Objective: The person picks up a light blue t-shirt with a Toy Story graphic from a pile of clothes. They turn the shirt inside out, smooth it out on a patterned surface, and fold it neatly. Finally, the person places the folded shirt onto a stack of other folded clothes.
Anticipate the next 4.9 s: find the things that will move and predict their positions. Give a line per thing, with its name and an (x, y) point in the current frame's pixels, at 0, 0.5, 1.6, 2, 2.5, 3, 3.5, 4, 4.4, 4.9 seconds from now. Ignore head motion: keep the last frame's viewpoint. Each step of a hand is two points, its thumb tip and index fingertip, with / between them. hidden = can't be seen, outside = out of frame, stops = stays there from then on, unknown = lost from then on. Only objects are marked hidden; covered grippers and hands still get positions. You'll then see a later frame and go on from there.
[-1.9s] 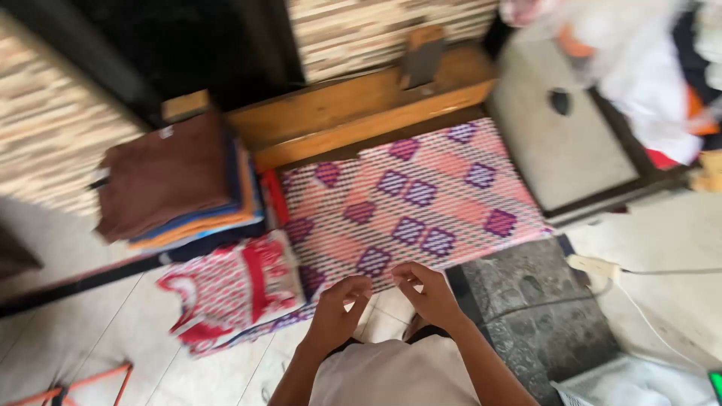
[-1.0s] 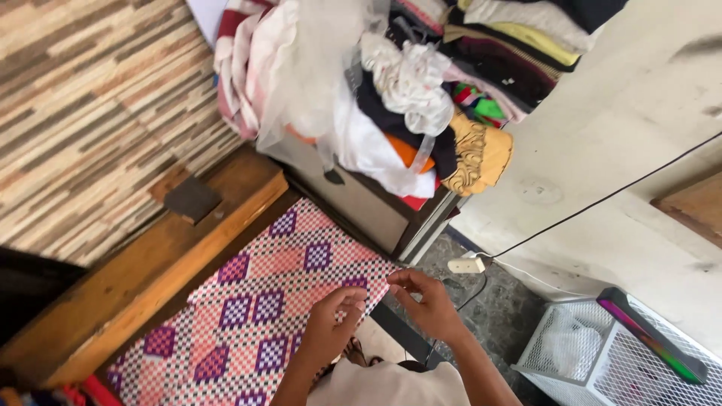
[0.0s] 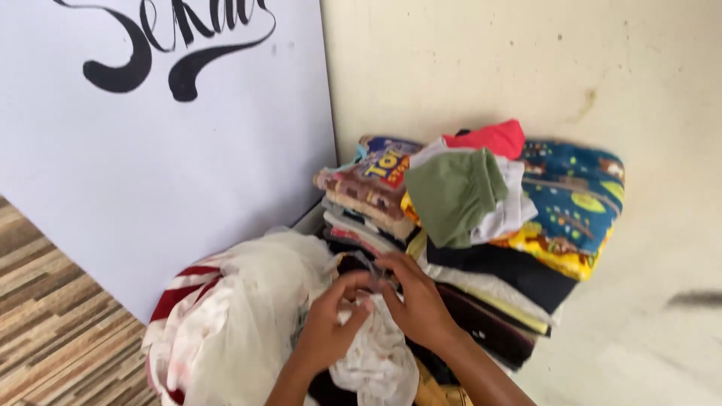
light blue Toy Story t-shirt: (375, 175) (378, 167) (394, 294) (362, 287) (346, 291) (309, 313) outside outside outside outside
olive green shorts: (453, 195) (453, 195) (425, 301) (415, 336) hidden hidden hidden hidden hidden hidden
pale lavender shorts: (505, 205) (505, 205) (443, 297) (401, 295) (427, 331) stops
left hand: (371, 300)/(371, 278) (368, 186)/(348, 193) (414, 327)/(400, 288) (355, 325)/(354, 291) (321, 302)/(332, 316) (283, 326)/(297, 330) outside outside outside outside
right hand: (380, 282)/(373, 264) (391, 193)/(390, 188) (390, 307)/(370, 289) (419, 310)/(389, 266) (364, 315)/(369, 284) (339, 310)/(372, 257) outside outside outside outside

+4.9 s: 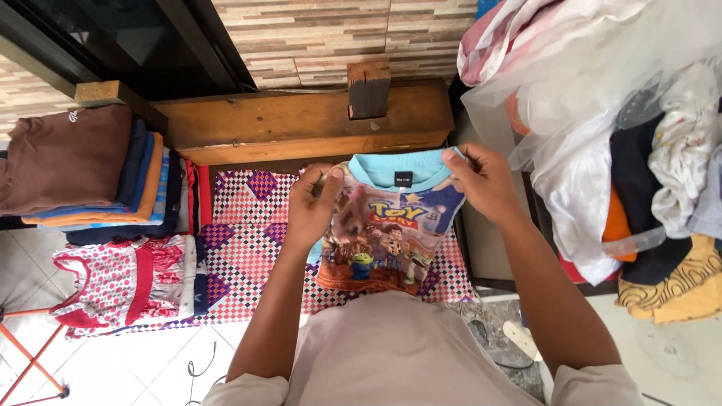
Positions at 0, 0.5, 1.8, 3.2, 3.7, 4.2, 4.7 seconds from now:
light blue Toy Story t-shirt: (386, 223) (388, 211) (385, 215) (385, 212) (387, 208) (393, 202) (398, 196)
left hand: (336, 172)/(342, 180) (335, 165)/(346, 173) (395, 180)/(401, 172) (415, 201)/(399, 172) (376, 180)/(380, 165) (372, 172)/(365, 162) (379, 191)/(371, 204)
right hand: (450, 152)/(450, 166) (456, 151)/(449, 171) (418, 211)/(415, 206) (432, 184)/(411, 172) (430, 178)/(427, 180) (421, 189)/(426, 169) (437, 186)/(456, 188)

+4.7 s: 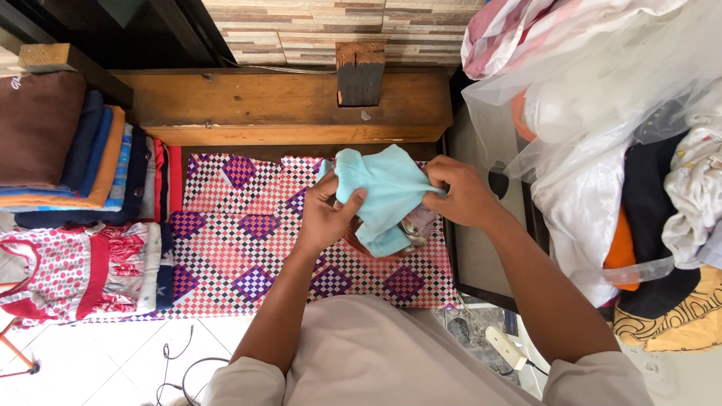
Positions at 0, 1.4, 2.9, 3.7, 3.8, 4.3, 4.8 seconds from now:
light blue Toy Story t-shirt: (384, 200) (376, 208) (378, 204) (371, 181) (371, 184) (384, 202) (388, 221)
left hand: (362, 192)/(353, 207) (360, 190)/(365, 206) (347, 176)/(337, 161) (338, 161)/(347, 163) (347, 163)/(349, 158) (384, 184)/(370, 174) (377, 217)/(382, 189)
right hand: (427, 190)/(448, 195) (426, 178)/(418, 170) (420, 186)/(439, 187) (408, 219)/(411, 217) (403, 215)/(410, 217) (392, 235)/(419, 227) (410, 198)/(401, 173)

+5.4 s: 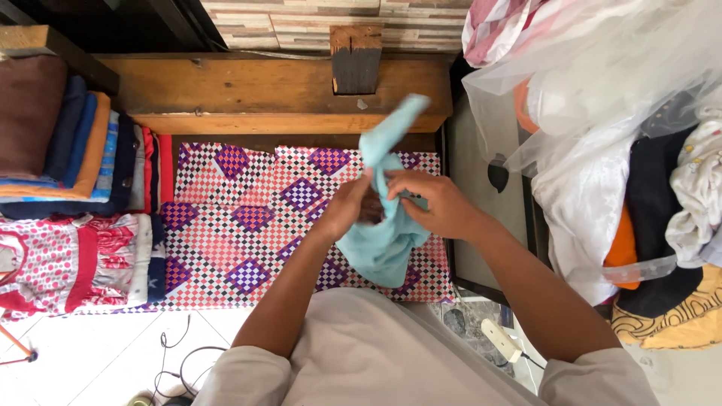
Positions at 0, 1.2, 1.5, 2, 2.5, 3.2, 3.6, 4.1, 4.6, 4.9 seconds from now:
light blue Toy Story t-shirt: (384, 220) (387, 215) (390, 214) (386, 221) (389, 224) (392, 210) (390, 205) (397, 205) (388, 206) (397, 184)
left hand: (378, 169)/(388, 194) (365, 166)/(382, 153) (380, 185)/(379, 173) (387, 177)/(395, 176) (392, 179)/(391, 178) (365, 164)/(371, 164) (352, 151)/(357, 146) (388, 231)/(385, 228) (385, 187)/(385, 155) (380, 200)/(382, 198)
right hand: (401, 194)/(391, 190) (415, 199)/(419, 205) (428, 161)/(448, 162) (403, 196)/(405, 178) (413, 175)/(416, 173) (448, 146)/(449, 140) (403, 189)/(404, 177) (432, 151)/(431, 143) (406, 192)/(402, 190) (434, 155)/(429, 157)

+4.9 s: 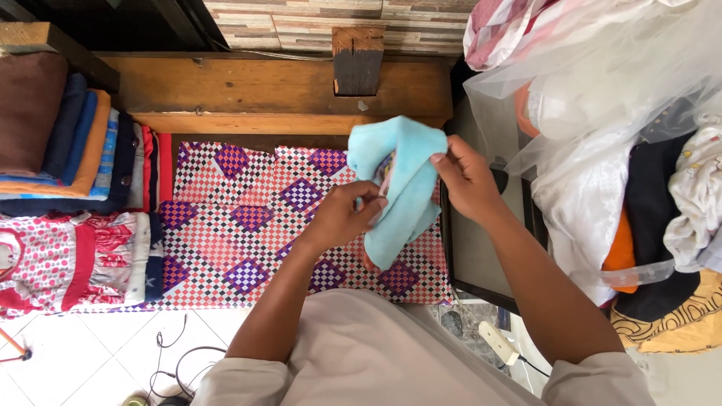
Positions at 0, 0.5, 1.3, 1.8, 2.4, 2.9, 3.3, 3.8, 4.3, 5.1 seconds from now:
light blue Toy Story t-shirt: (397, 186) (379, 182) (390, 180) (384, 193) (389, 189) (392, 190) (389, 188) (396, 184) (383, 190) (368, 195)
left hand: (380, 202)/(382, 200) (364, 155)/(370, 156) (408, 213)/(394, 191) (368, 180)/(369, 188) (362, 178)/(372, 175) (366, 188)/(370, 173) (369, 180)/(379, 180) (349, 175)/(348, 158) (381, 187)/(387, 198) (378, 191)/(379, 189)
right hand: (435, 157)/(429, 160) (397, 222)/(399, 197) (411, 181)/(432, 176) (426, 179)/(417, 194) (439, 164)/(434, 164) (440, 169)/(434, 173) (404, 193)/(416, 138) (454, 160)/(446, 166) (396, 205)/(394, 171) (395, 200)/(396, 157)

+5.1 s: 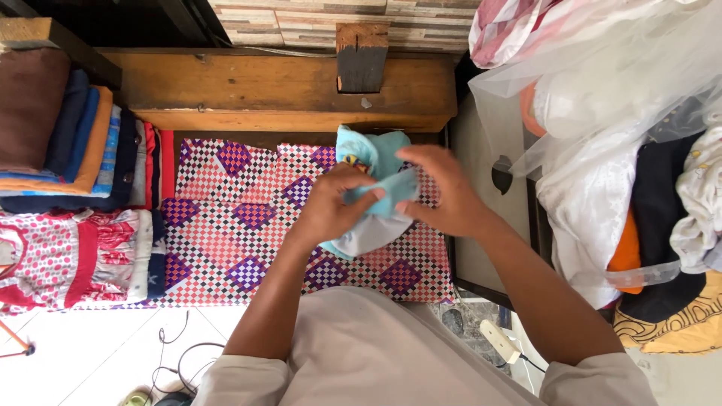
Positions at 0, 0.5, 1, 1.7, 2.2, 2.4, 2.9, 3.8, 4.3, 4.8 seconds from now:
light blue Toy Story t-shirt: (372, 194) (374, 194) (376, 190) (379, 187) (378, 187) (384, 181) (374, 189) (393, 176) (371, 212) (366, 216)
left hand: (383, 190)/(383, 188) (387, 196)/(390, 195) (368, 187)/(369, 188) (363, 187)/(366, 188) (384, 201)/(384, 200) (368, 192)/(371, 190) (365, 190)/(368, 183) (354, 187)/(360, 174) (354, 167)/(373, 172) (379, 202)/(375, 166)
right hand: (399, 199)/(401, 157) (401, 199)/(394, 178) (437, 172)/(435, 172) (439, 168)/(440, 171) (417, 176)/(417, 181) (445, 156)/(451, 163) (416, 196)/(416, 166) (462, 159)/(458, 139) (415, 190)/(410, 152) (403, 199)/(395, 189)

